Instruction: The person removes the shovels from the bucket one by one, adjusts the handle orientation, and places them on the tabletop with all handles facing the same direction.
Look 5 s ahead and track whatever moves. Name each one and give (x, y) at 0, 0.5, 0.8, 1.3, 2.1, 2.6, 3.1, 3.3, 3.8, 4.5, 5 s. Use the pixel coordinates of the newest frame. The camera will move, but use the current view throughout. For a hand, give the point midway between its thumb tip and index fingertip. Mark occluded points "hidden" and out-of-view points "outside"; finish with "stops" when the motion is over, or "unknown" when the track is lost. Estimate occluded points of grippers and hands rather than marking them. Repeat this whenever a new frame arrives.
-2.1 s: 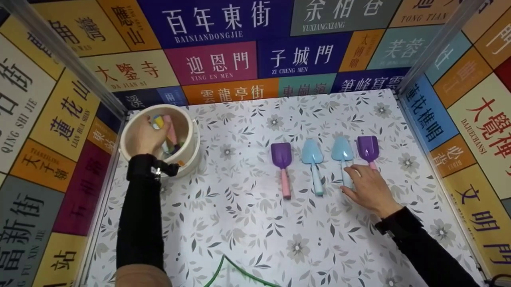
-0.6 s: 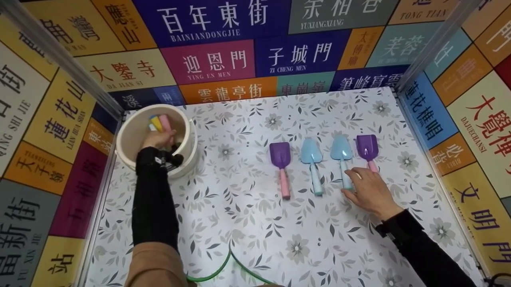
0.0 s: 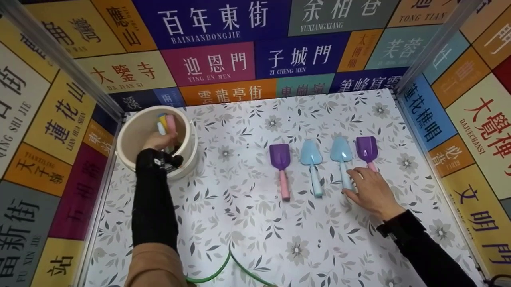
light blue toy shovel: (162, 130) (175, 134) (174, 133) (169, 135) (156, 138) (164, 153) (182, 157) (201, 159) (254, 171) (284, 176) (285, 176)
left hand: (179, 135) (185, 137) (186, 141) (182, 140) (172, 137) (177, 150) (198, 160) (217, 165) (267, 186) (294, 194) (296, 194)
right hand: (351, 177) (351, 177) (352, 177) (353, 178) (351, 177) (351, 176) (349, 168) (343, 159) (306, 146) (289, 152) (291, 150)

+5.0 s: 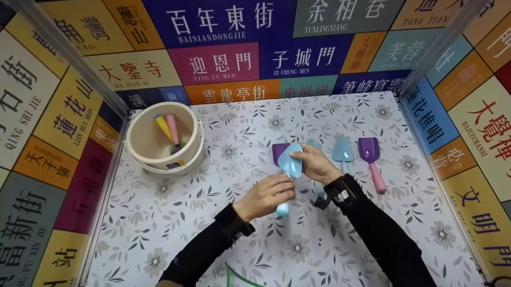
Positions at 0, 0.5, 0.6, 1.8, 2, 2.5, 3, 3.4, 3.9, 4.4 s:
light blue toy shovel: (287, 173) (296, 161) (295, 161) (284, 164) (284, 164) (278, 164) (256, 158) (254, 166) stops
left hand: (298, 191) (270, 158) (269, 155) (285, 177) (286, 177) (281, 173) (263, 168) (262, 173) (260, 177) (259, 177)
right hand: (294, 148) (311, 133) (312, 133) (294, 143) (294, 142) (297, 145) (331, 164) (349, 178) (355, 185) (355, 185)

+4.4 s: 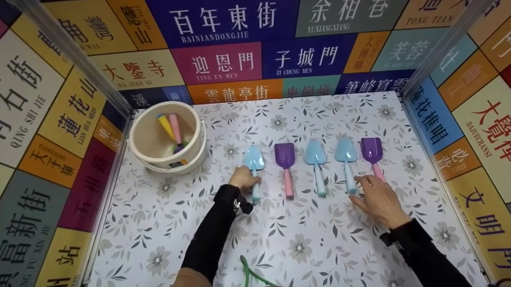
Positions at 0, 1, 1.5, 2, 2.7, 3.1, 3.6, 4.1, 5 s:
purple shovel with pink handle: (176, 134) (176, 134) (176, 134) (176, 134) (176, 134) (176, 134) (173, 124) (172, 126) (182, 131)
left hand: (261, 177) (261, 177) (253, 164) (205, 124) (173, 115) (181, 122) (186, 126) (186, 126) (199, 137)

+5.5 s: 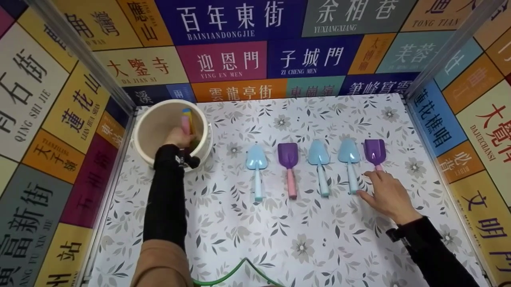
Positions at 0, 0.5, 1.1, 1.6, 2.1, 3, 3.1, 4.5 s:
purple shovel with pink handle: (187, 128) (178, 123) (166, 125) (174, 131) (212, 148) (280, 174) (284, 177) (295, 170)
left hand: (199, 136) (190, 129) (173, 119) (179, 125) (215, 146) (286, 181) (290, 183) (283, 178)
right hand: (365, 180) (367, 179) (367, 169) (364, 164) (349, 155) (300, 147) (299, 148) (315, 141)

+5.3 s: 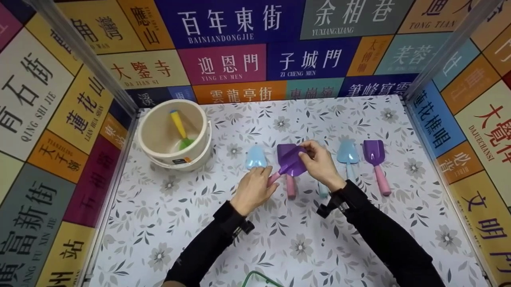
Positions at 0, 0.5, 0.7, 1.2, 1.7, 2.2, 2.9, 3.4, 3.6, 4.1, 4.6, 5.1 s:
purple shovel with pink handle: (284, 168) (284, 169) (283, 169) (271, 164) (239, 161) (230, 167) (228, 168) stops
left hand: (279, 173) (278, 179) (277, 180) (266, 175) (242, 171) (236, 176) (234, 177) (235, 177) (234, 176) (228, 158) (190, 109) (169, 97)
right hand: (304, 147) (300, 149) (300, 149) (308, 148) (342, 166) (357, 182) (367, 180) (366, 178) stops

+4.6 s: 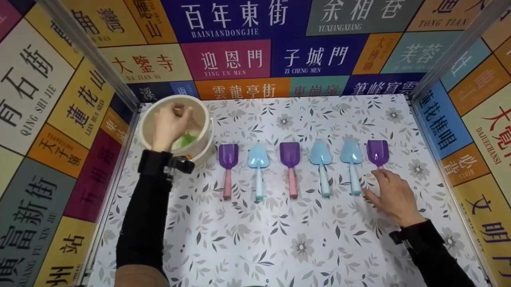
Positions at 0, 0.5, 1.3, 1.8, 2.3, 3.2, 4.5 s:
green shovel with yellow handle: (186, 137) (186, 137) (186, 137) (185, 122) (188, 128) (176, 117) (168, 128)
left hand: (192, 105) (172, 93) (182, 103) (188, 109) (200, 124) (186, 106) (160, 114)

